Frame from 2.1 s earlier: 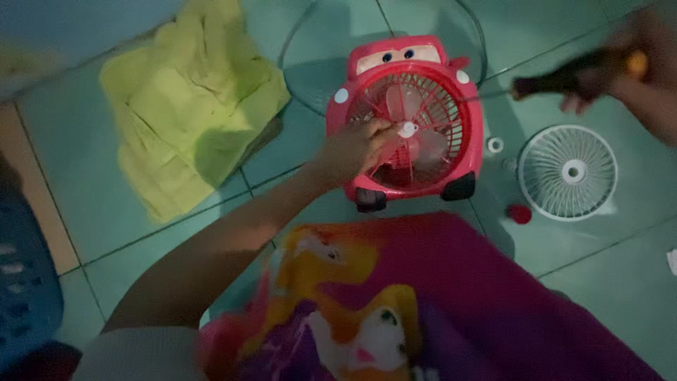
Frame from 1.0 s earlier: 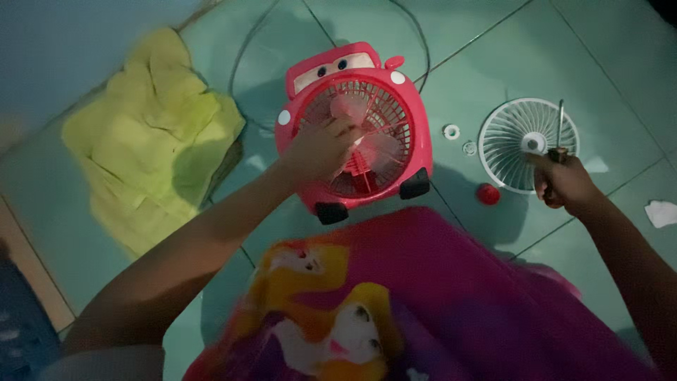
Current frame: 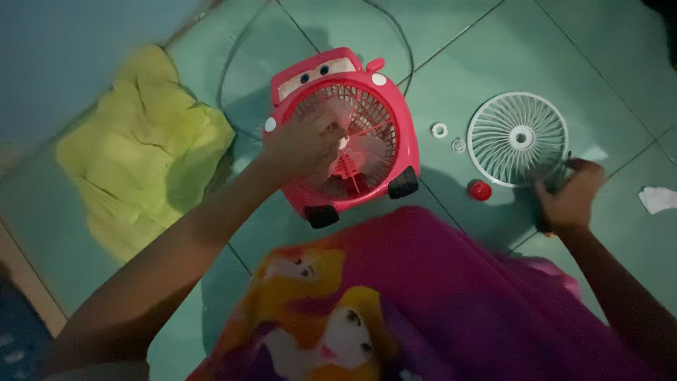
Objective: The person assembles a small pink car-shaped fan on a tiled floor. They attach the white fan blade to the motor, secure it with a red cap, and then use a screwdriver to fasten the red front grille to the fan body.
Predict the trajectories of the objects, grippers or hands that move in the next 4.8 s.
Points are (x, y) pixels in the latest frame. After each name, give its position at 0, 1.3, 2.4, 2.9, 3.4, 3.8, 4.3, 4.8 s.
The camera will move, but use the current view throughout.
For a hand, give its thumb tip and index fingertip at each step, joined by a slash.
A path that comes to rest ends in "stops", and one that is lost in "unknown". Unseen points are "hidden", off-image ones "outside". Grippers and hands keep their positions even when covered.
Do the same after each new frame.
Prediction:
black and yellow screwdriver: (552, 199) (530, 220) stops
round white fan grille: (518, 139) (487, 44) (346, 143) (340, 143) (345, 142) stops
white plastic ring: (439, 130) (439, 130) (439, 130) (439, 130) (439, 130) (448, 129) (442, 78) (351, 128)
left hand: (336, 149)/(341, 134) (314, 150)/(310, 137) (311, 136)/(312, 133) (350, 168)/(347, 119) (349, 172)/(345, 121) (352, 172)/(336, 117) (355, 170)/(338, 116) (349, 165)/(323, 112)
right hand: (532, 182)/(566, 168) (478, 122)/(496, 51) (396, 198)/(348, 145) (385, 199)/(350, 149) (462, 110)/(461, 99) (460, 143)/(452, 117) (451, 94)/(447, 63) (374, 137)/(345, 116)

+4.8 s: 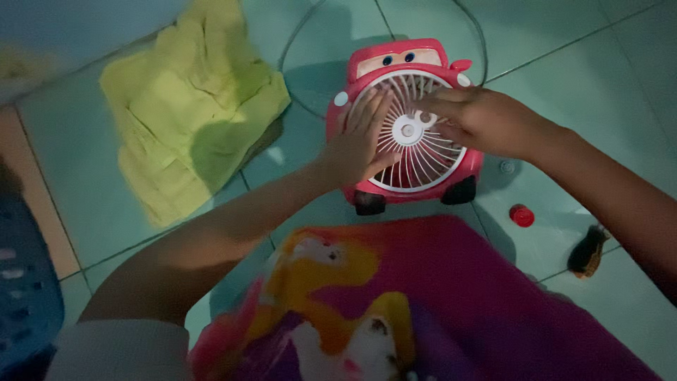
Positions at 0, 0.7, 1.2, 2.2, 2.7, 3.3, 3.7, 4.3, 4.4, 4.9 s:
white plastic ring: (425, 119) (420, 118) (408, 129) (404, 130) (404, 131) (410, 130) stops
small clear plastic washer: (507, 167) (507, 167) (507, 167) (507, 167) (507, 167) (507, 167) (504, 169) (524, 150) (534, 134) (439, 107)
left hand: (396, 156)/(388, 96) (392, 156)/(385, 102) (406, 164)/(397, 99) (405, 163)/(396, 100) (398, 164)/(401, 101) (391, 162)/(406, 128) stops
right hand: (434, 134)/(412, 106) (429, 135)/(407, 110) (421, 147)/(403, 126) (416, 164)/(406, 131) (422, 169)/(405, 139) (524, 124)/(516, 113) (503, 177)/(520, 167) (512, 153)/(524, 144) (514, 137)/(527, 128) (443, 120)/(447, 100)

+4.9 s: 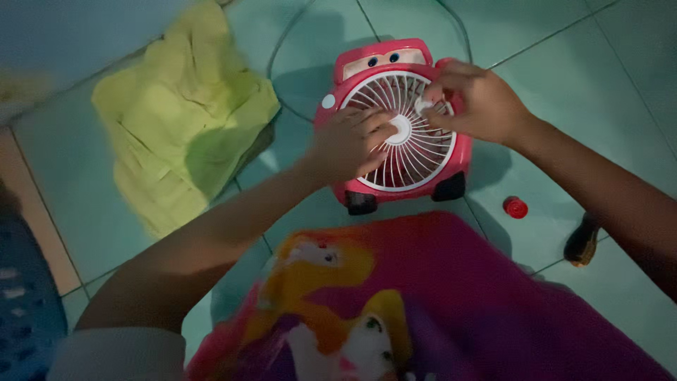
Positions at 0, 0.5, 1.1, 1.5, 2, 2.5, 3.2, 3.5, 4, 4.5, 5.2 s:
small clear plastic washer: (425, 106) (397, 127) (394, 128) (397, 131) stops
small red cap: (515, 207) (515, 207) (515, 207) (515, 207) (512, 216) (512, 208) (519, 175) (530, 171) (549, 168) (536, 197) (536, 197)
left hand: (383, 157)/(394, 132) (389, 158)/(388, 117) (391, 149)/(392, 116) (395, 144)/(390, 124) (393, 144)/(390, 121) (396, 144)/(391, 124) (396, 142)/(391, 124) (396, 141)/(391, 122) (397, 142)/(389, 125) (395, 141)/(389, 123) (399, 144)/(396, 125)
right hand: (432, 118)/(434, 98) (410, 139)/(403, 116) (402, 137)/(403, 117) (480, 145)/(478, 125) (506, 226)/(518, 187) (506, 224)/(507, 197) (512, 190)/(526, 165) (525, 187)/(523, 168) (538, 185)/(557, 159) (526, 186)/(525, 155) (518, 173)/(515, 163)

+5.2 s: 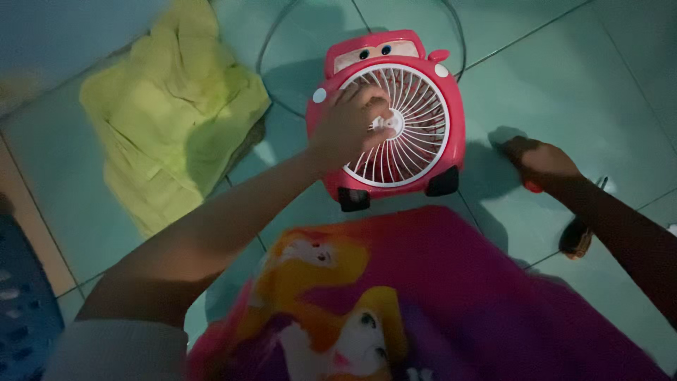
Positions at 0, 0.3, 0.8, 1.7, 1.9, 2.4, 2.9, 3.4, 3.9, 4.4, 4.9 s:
black and yellow screwdriver: (578, 234) (578, 234) (578, 234) (578, 234) (578, 234) (599, 222) (550, 190) (472, 199) (471, 201) (476, 199) (488, 164)
tiny metal screw: hidden (509, 135) (453, 134) (434, 183) hidden hidden hidden (410, 169) (409, 176) (406, 176) (425, 131)
left hand: (392, 136)/(388, 117) (390, 138)/(385, 115) (408, 146)/(414, 102) (433, 187)/(428, 185) (410, 166)/(403, 162) (365, 156)/(360, 148) (388, 166)/(383, 149) (398, 171)/(406, 161) (399, 181)/(407, 170) (394, 180)/(401, 171) (374, 177)/(369, 117)
right hand: (515, 162)/(511, 152) (508, 145)/(508, 133) (461, 132)/(465, 117) (537, 162)/(530, 162) (572, 189)/(585, 193) (569, 216)/(583, 217) (487, 189)/(511, 177) (475, 193)/(482, 186) (471, 200)/(475, 189) (465, 202)/(470, 194) (479, 174)/(475, 166)

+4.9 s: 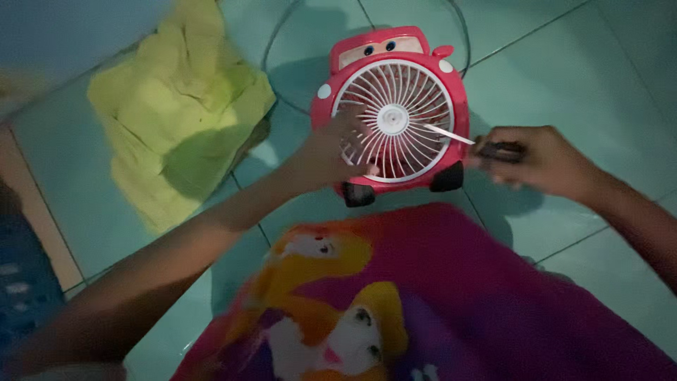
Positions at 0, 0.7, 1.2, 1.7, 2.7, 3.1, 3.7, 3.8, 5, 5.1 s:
black and yellow screwdriver: (489, 148) (491, 50) (475, 22) (376, 41) (372, 59) (364, 65) (356, 75) (348, 66) (302, 61) (302, 58)
round white fan grille: (392, 121) (387, 115) (388, 114) (385, 114) (385, 116) (388, 117) (386, 118) (383, 118) (387, 136) (390, 134)
tiny metal screw: (425, 126) (419, 48) (410, 88) (381, 111) hidden hidden hidden hidden hidden hidden
pink car-shaped fan body: (390, 114) (390, 114) (390, 114) (378, 106) (379, 109) (381, 111) (379, 112) (376, 112) (381, 129) (383, 128)
left hand: (373, 172)/(369, 111) (390, 127)/(387, 101) (386, 126)/(383, 108) (390, 126)/(384, 108) (389, 127)/(384, 109) (390, 129)/(385, 111) (388, 127)/(383, 110) (390, 129)/(384, 111) (394, 149)/(387, 129) (396, 148)/(387, 129)
right hand: (480, 169)/(475, 161) (516, 79)/(530, 46) (500, 44)/(523, 12) (438, 73)/(464, 20) (391, 80)/(406, 38) (383, 60)/(410, 27) (399, 63)/(395, 42) (387, 74)/(409, 40) (435, 110)/(423, 71) (445, 113)/(440, 76)

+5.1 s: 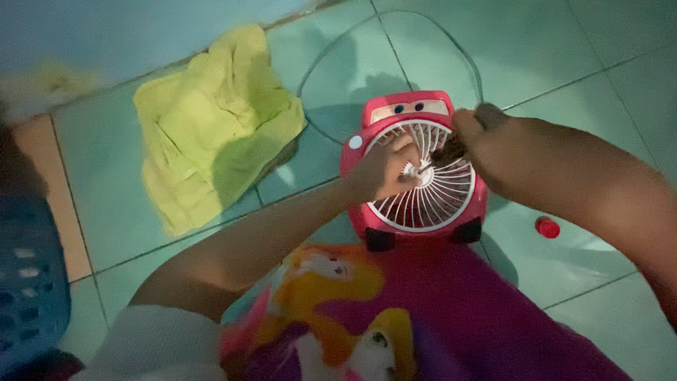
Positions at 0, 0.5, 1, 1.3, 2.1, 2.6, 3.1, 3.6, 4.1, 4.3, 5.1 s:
black and yellow screwdriver: (447, 153) (435, 148) (433, 154) (447, 142) (436, 157) (436, 155) (441, 154) (438, 166) (434, 156) (443, 158) (436, 170)
right hand: (480, 165)/(478, 132) (428, 154)/(442, 119) (432, 142)/(468, 128) (450, 149)/(479, 119) (436, 132)/(456, 109) (458, 140)/(471, 143) (469, 161)/(465, 138) (440, 160)/(451, 143) (449, 158)/(451, 127) (444, 141)/(479, 142) (460, 179)/(461, 150)

